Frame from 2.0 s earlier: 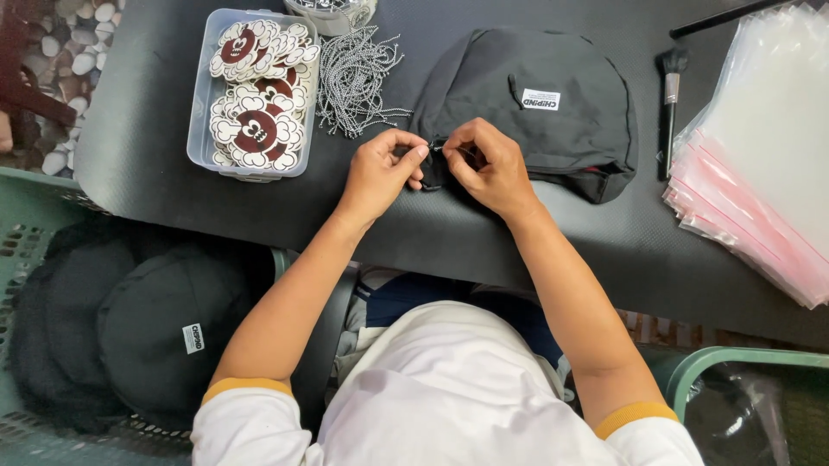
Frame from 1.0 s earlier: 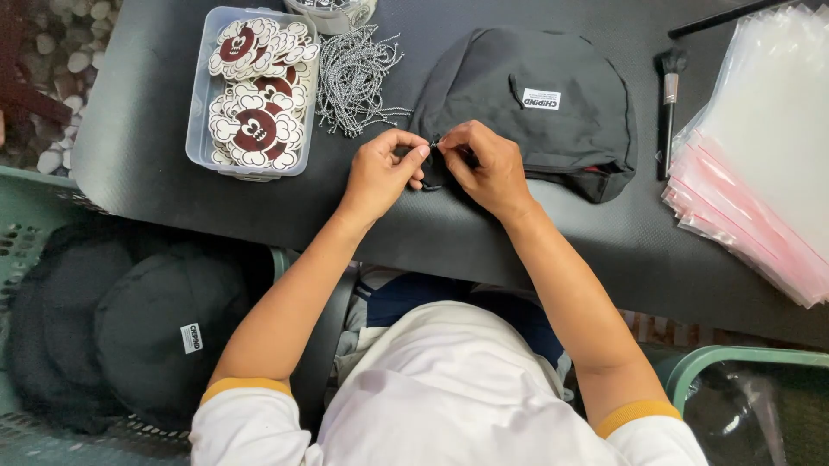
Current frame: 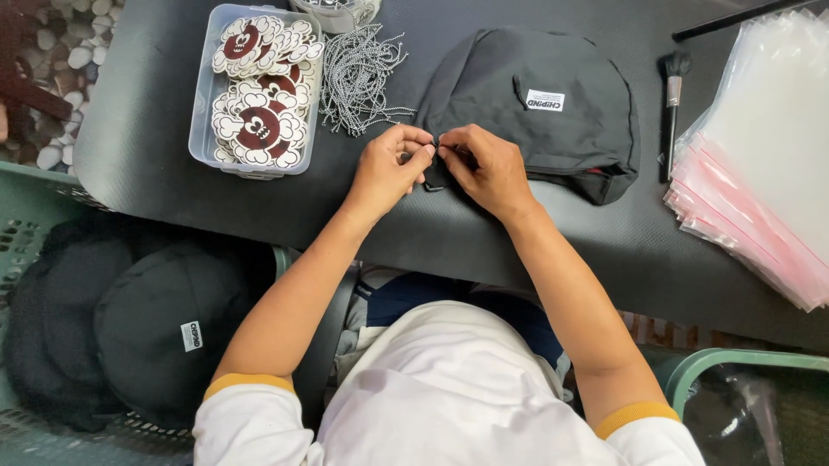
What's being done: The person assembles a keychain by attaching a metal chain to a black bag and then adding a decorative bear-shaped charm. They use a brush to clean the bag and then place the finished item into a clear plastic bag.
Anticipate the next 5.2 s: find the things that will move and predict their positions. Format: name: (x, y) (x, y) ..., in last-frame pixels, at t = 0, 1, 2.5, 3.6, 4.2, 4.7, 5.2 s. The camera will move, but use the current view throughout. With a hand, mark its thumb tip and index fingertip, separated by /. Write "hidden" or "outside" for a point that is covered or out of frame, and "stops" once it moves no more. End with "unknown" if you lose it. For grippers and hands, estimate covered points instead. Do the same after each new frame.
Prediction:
short metal ball chain: (435, 142) (461, 138) (456, 135) (453, 137) (452, 137) (464, 131) (457, 136)
maroon and white bear charm: hidden hidden hidden (243, 46) (307, 10) (453, 103) (457, 104)
left hand: (430, 150)/(429, 141) (450, 111)/(448, 111) (452, 114)/(451, 113) (258, 64)/(243, 62) (263, 20)/(274, 14) (435, 100)/(432, 91) (462, 128)/(451, 95)
right hand: (444, 149)/(443, 142) (481, 138)/(477, 133) (471, 126)/(471, 116) (467, 129)/(466, 126) (467, 130)/(466, 127) (468, 131)/(477, 134) (465, 130)/(470, 126)

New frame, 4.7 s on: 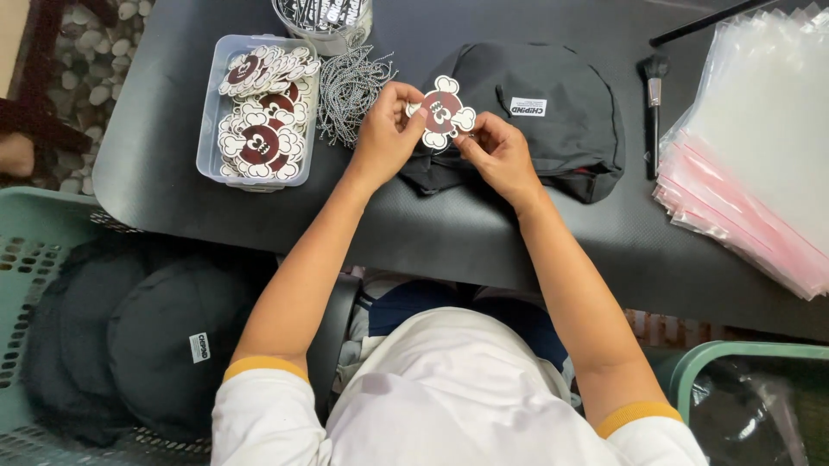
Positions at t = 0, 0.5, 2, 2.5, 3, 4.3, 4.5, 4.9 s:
left hand: (422, 111)/(419, 102) (450, 135)/(438, 105) (435, 122)/(445, 116) (434, 127)/(442, 122) (432, 132)/(444, 126) stops
right hand: (456, 138)/(464, 140) (454, 137)/(458, 134) (444, 140)/(446, 129) (442, 135)/(462, 133) (445, 135)/(469, 137) (452, 138)/(475, 145) (449, 137)/(473, 121) (446, 139)/(450, 125)

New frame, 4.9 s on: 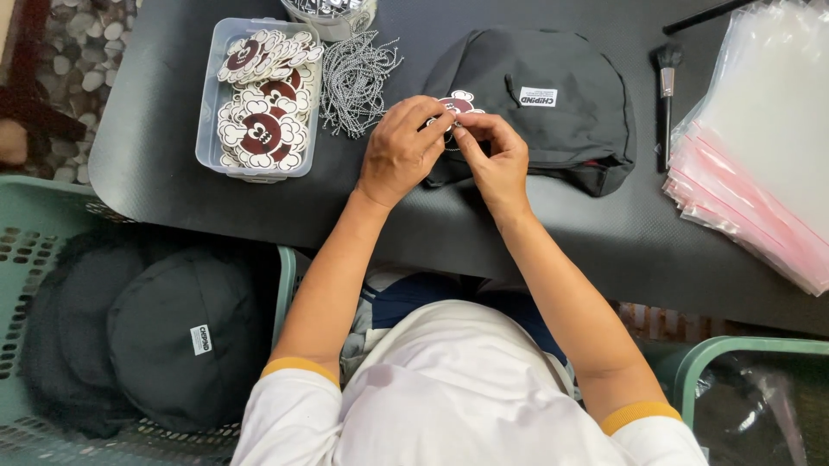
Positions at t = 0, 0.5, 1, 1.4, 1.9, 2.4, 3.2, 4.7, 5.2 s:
maroon and white bear charm: (453, 110) (451, 111) (448, 112) (449, 117) (444, 112) (443, 119) stops
left hand: (440, 124)/(453, 117) (438, 124)/(449, 116) (450, 131)/(452, 126) (451, 129)/(450, 127) (444, 121)/(443, 121) (446, 130)/(443, 132) (454, 140)/(448, 140) (458, 136)/(455, 130) (451, 126)/(453, 119)
right hand: (453, 129)/(457, 115) (464, 120)/(465, 115) (458, 125)/(459, 118) (483, 125)/(481, 112) (466, 152)/(462, 131) (472, 149)/(474, 149) (459, 131)/(456, 118) (455, 119)/(454, 100) (455, 122)/(459, 99)

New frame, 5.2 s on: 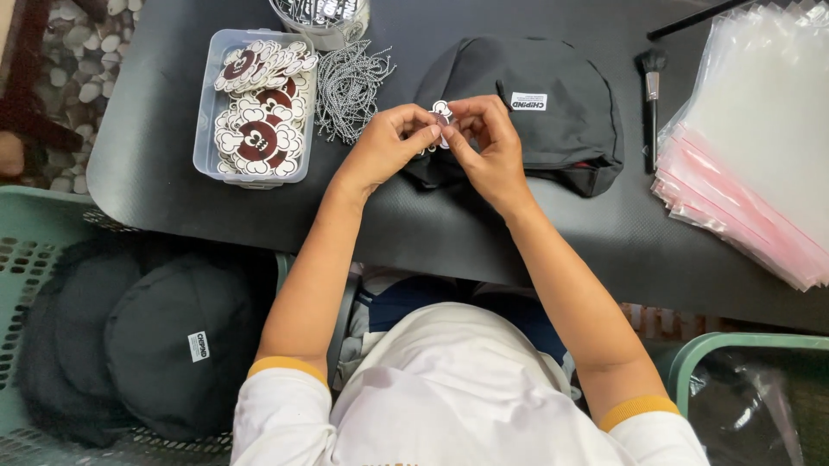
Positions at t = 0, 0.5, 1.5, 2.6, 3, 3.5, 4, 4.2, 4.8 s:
right hand: (447, 126)/(450, 104) (448, 136)/(444, 110) (432, 140)/(433, 120) (444, 129)/(438, 118) (447, 128)/(441, 116) (445, 124)/(443, 113) (441, 132)/(446, 110) (443, 133)/(447, 116) (445, 136)/(438, 131)

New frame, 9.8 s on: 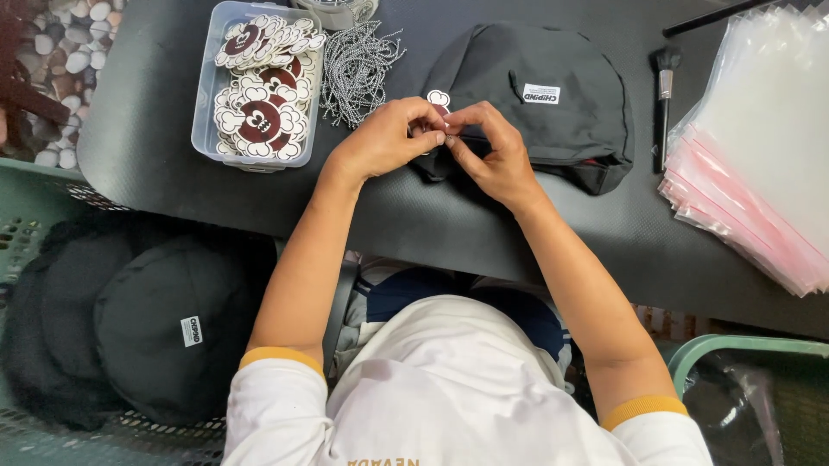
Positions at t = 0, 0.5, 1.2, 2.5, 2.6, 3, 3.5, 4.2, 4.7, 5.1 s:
maroon and white bear charm: (433, 114) (434, 114) (438, 116) (438, 117) (433, 117) (459, 102) (462, 108) stops
black brush with silver band: (663, 105) (663, 105) (663, 105) (663, 105) (663, 105) (663, 105) (663, 105) (685, 108) (675, 58) (612, 66)
left hand: (441, 141)/(443, 134) (442, 140)/(444, 135) (442, 128)/(443, 129) (422, 110)/(419, 114) (414, 110)/(404, 106) (440, 114)/(447, 89) (464, 123)/(448, 95) (458, 115)/(449, 90) (456, 112)/(449, 96) (462, 116)/(452, 99)
right hand: (447, 138)/(446, 121) (446, 138)/(444, 130) (455, 130)/(456, 122) (478, 119)/(477, 106) (481, 119)/(479, 106) (495, 130)/(502, 98) (581, 139)/(593, 134) (656, 114)/(686, 108) (666, 72)/(672, 64) (590, 94)/(586, 64)

